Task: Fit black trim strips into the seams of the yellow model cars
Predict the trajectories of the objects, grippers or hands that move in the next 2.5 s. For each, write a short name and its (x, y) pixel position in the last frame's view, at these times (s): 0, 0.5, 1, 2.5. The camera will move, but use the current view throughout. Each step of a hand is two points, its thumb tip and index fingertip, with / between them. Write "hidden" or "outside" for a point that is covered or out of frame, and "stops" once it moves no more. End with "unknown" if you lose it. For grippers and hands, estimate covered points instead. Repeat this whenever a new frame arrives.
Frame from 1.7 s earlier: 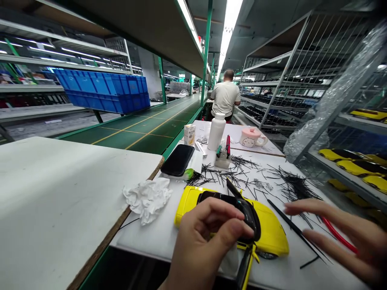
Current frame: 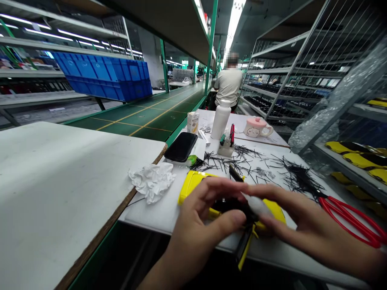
white glue squeeze bottle: (259, 208) (283, 202) hidden (268, 234)
left hand: (242, 215)/(237, 195) (211, 211)/(211, 189) (229, 217)/(241, 211) (212, 209)/(216, 210)
right hand: (259, 217)/(249, 198) (260, 208)/(259, 195) unknown

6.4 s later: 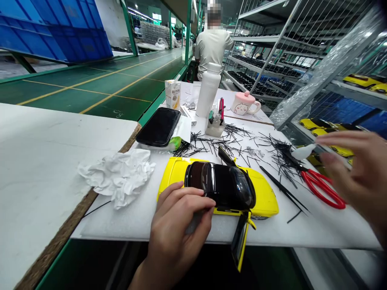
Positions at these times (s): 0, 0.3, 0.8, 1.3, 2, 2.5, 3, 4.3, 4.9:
black tweezers: (282, 188) (282, 188) (282, 188) (282, 188) (335, 178) (313, 177) (289, 189) (290, 211) (291, 214)
left hand: (204, 205)/(214, 210) (202, 206)/(212, 210) (203, 207)/(213, 212) (204, 204)/(217, 204) (222, 206)/(233, 201) (223, 207)/(233, 201) (218, 206)/(218, 183) stops

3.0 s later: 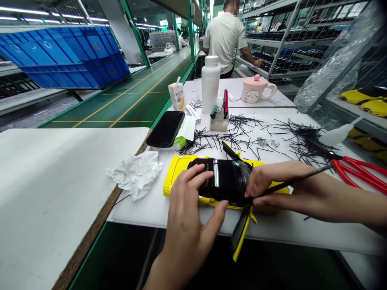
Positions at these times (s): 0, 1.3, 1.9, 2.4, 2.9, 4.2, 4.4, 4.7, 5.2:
yellow model car: (225, 182) (224, 181) (224, 181) (220, 180) (216, 176) (217, 178) stops
black tweezers: (290, 182) (289, 206) (288, 209) (265, 215) (258, 200) (260, 206) (260, 204) (260, 204) (265, 195)
left hand: (216, 199)/(212, 177) (216, 196)/(213, 176) (216, 196)/(213, 177) (212, 196)/(203, 173) (205, 196)/(204, 178) (207, 199)/(204, 180) stops
right hand: (256, 207)/(260, 209) (251, 211)/(251, 212) (250, 211)/(249, 212) (240, 207)/(243, 216) (244, 207)/(237, 207) (246, 209)/(244, 215) (243, 209)/(245, 215) (237, 207)/(239, 213) (243, 200)/(247, 210)

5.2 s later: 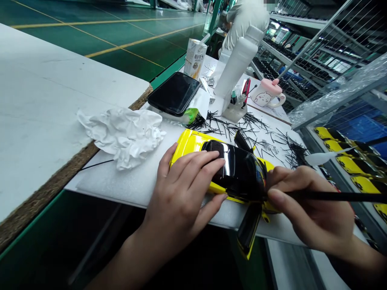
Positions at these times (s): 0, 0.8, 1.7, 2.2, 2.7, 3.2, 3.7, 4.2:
black tweezers: (327, 196) (303, 216) (298, 202) (309, 207) (303, 216) (298, 217) (303, 200) (332, 207)
right hand: (264, 195)/(275, 206) (260, 203)/(265, 217) (250, 195)/(257, 207) (262, 200)/(276, 215) (257, 202)/(269, 218) (256, 204)/(270, 221) (248, 196)/(258, 206) (269, 198)/(285, 212)

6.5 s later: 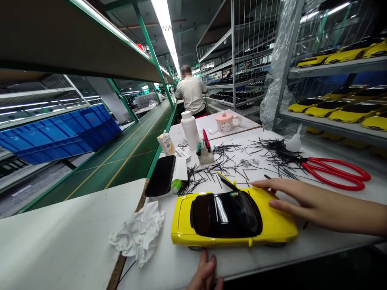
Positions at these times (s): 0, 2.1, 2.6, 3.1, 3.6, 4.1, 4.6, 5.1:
yellow model car: (233, 217) hidden hidden (224, 216) (226, 208) (232, 190) stops
black tweezers: (268, 178) (335, 206) (315, 215) (308, 205) (321, 209) (341, 150) (281, 174) (281, 175)
thin black trim strip: hidden hidden hidden hidden (248, 220) (249, 207) (241, 194) (243, 195)
right hand: (268, 202)/(252, 187) (287, 209)/(282, 203) (287, 209)/(266, 206) (273, 216)/(268, 212) (282, 233)/(281, 223) (306, 169)/(305, 165) (273, 177)/(279, 176) (259, 158)/(256, 161)

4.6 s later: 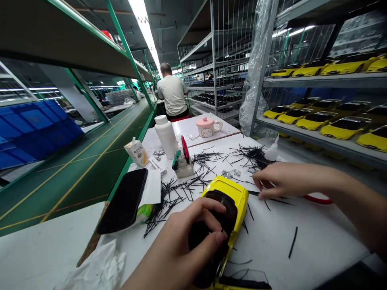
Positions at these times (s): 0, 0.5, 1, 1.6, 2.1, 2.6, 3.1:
thin black trim strip: (225, 238) (228, 240) (233, 245) (233, 247) (224, 220) (240, 227) (241, 229)
left hand: (221, 233)/(226, 221) (223, 235)/(231, 222) (230, 238)/(238, 225) (230, 239)/(237, 229) (227, 225)/(225, 213) (233, 233)/(236, 218) (232, 236)/(239, 222)
right hand: (257, 196)/(263, 193) (242, 171)/(239, 174) (241, 170)/(238, 172) (243, 167)/(243, 170) (242, 165)/(244, 169) (236, 221)/(240, 224) (239, 226)/(242, 229)

